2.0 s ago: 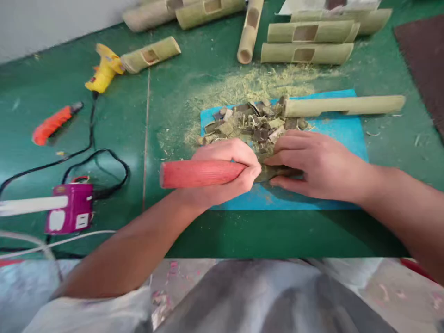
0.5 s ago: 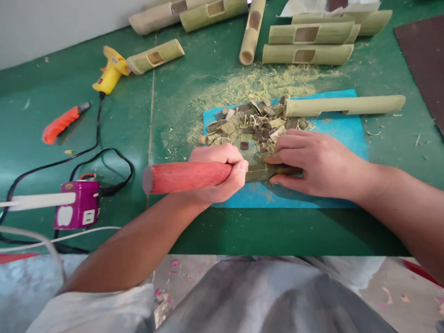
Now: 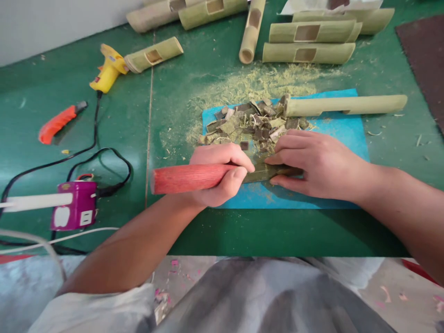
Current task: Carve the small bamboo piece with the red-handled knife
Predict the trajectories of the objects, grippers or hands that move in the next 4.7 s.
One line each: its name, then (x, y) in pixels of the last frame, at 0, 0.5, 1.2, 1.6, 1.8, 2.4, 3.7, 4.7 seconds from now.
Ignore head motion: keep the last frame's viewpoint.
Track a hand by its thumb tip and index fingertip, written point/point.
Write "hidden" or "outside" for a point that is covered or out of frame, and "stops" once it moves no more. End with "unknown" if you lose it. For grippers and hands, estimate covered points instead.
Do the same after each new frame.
red-handled carving knife: (198, 178) (197, 177) (199, 180) (200, 176) (203, 174) (198, 178) (198, 177) (215, 179)
left hand: (252, 168)/(255, 176) (250, 167)/(244, 177) (255, 168)/(237, 178) (254, 164)/(246, 175) (257, 165)/(249, 175) (251, 164)/(242, 178) (250, 163)/(234, 178) (271, 197)/(264, 177)

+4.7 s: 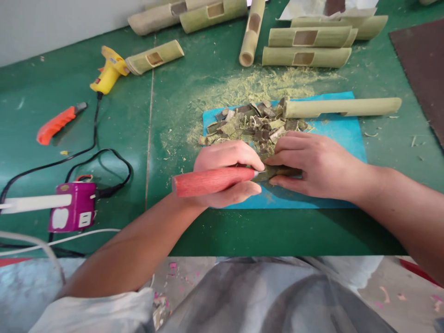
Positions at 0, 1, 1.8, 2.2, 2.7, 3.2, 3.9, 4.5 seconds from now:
red-handled carving knife: (216, 179) (218, 178) (191, 178) (196, 173) (186, 170) (189, 169) stops
left hand: (272, 197)/(265, 177) (265, 170)/(264, 179) (244, 162)/(239, 175) (249, 161)/(242, 176) (239, 157)/(236, 170) (244, 159)/(241, 172) stops

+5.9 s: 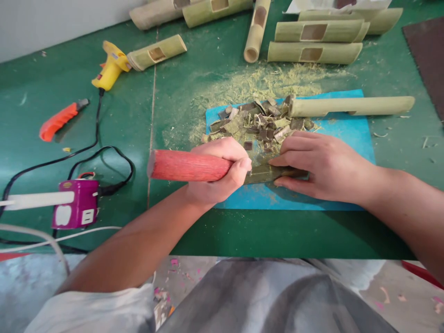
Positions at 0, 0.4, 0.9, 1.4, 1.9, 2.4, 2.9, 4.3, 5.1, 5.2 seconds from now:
red-handled carving knife: (195, 166) (201, 171) (195, 168) (195, 167) (193, 173) (204, 170) (198, 164) (196, 168) (206, 168) (215, 174)
left hand: (253, 158)/(246, 172) (262, 166)/(253, 169) (254, 160)/(246, 174) (256, 158)/(246, 174) (253, 162)/(247, 176) (275, 177)/(258, 176) (258, 168)/(247, 175) (255, 160)/(248, 176) (268, 168)/(256, 175) (274, 188)/(264, 178)

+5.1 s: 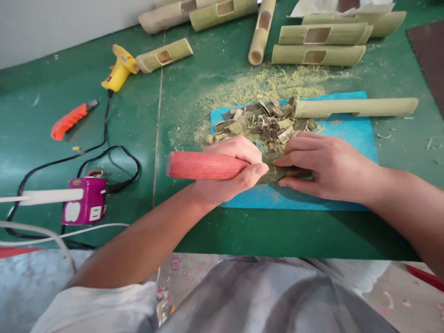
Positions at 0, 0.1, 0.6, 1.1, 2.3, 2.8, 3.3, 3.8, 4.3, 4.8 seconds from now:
red-handled carving knife: (212, 166) (220, 172) (228, 178) (212, 187) (215, 183) (206, 176) (223, 176) (211, 185) (199, 178) (217, 174)
left hand: (272, 167)/(260, 175) (278, 187)/(268, 178) (277, 180)/(278, 178) (266, 175)/(259, 183) (271, 173)/(264, 182) (264, 168)/(260, 176) (273, 172)/(270, 180) (269, 173)/(255, 183) (252, 163)/(248, 176) (266, 167)/(262, 180)

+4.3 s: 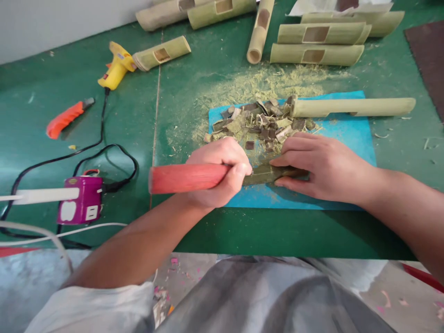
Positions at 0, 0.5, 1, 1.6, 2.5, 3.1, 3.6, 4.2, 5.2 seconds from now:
red-handled carving knife: (196, 178) (214, 173) (198, 177) (211, 183) (200, 178) (201, 173) (192, 168) (205, 155) (209, 160)
left hand: (249, 162)/(246, 175) (264, 167)/(259, 179) (252, 162)/(247, 175) (265, 175)/(256, 183) (253, 166)/(246, 180) (257, 166)/(251, 177) (249, 158)/(246, 171) (264, 146)/(245, 164) (264, 150)/(249, 165)
right hand: (276, 177)/(274, 175) (276, 177)/(274, 175) (276, 177)/(274, 175) (275, 176)/(276, 177) (276, 176)/(275, 174) (276, 177)/(275, 176) (277, 177)/(275, 175) (270, 180)/(277, 181) (269, 180)/(271, 185)

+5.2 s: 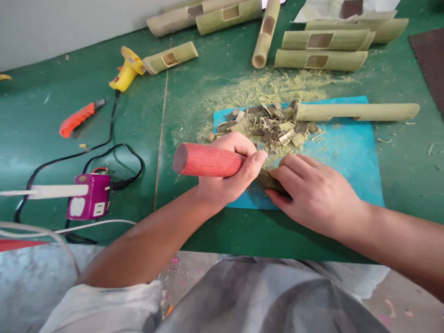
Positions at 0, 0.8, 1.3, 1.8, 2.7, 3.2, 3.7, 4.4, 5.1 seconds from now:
red-handled carving knife: (214, 161) (240, 144) (225, 138) (229, 143) (220, 146) (231, 148) (222, 144) (247, 162) (234, 141)
small dark green bamboo piece: (266, 179) (267, 175) (264, 174) (265, 175) (264, 174) (267, 176) (265, 175) (273, 186) (266, 178)
left hand: (267, 152)/(252, 166) (279, 140)/(255, 160) (271, 135)/(248, 159) (278, 140)/(257, 160) (269, 138)/(254, 159) (274, 143)/(256, 159) (272, 138)/(255, 158) (290, 153)/(256, 168) (282, 139)/(261, 159)
right hand: (271, 182)/(273, 186) (266, 179)/(269, 177) (265, 180)/(269, 178) (266, 179)/(270, 182) stops

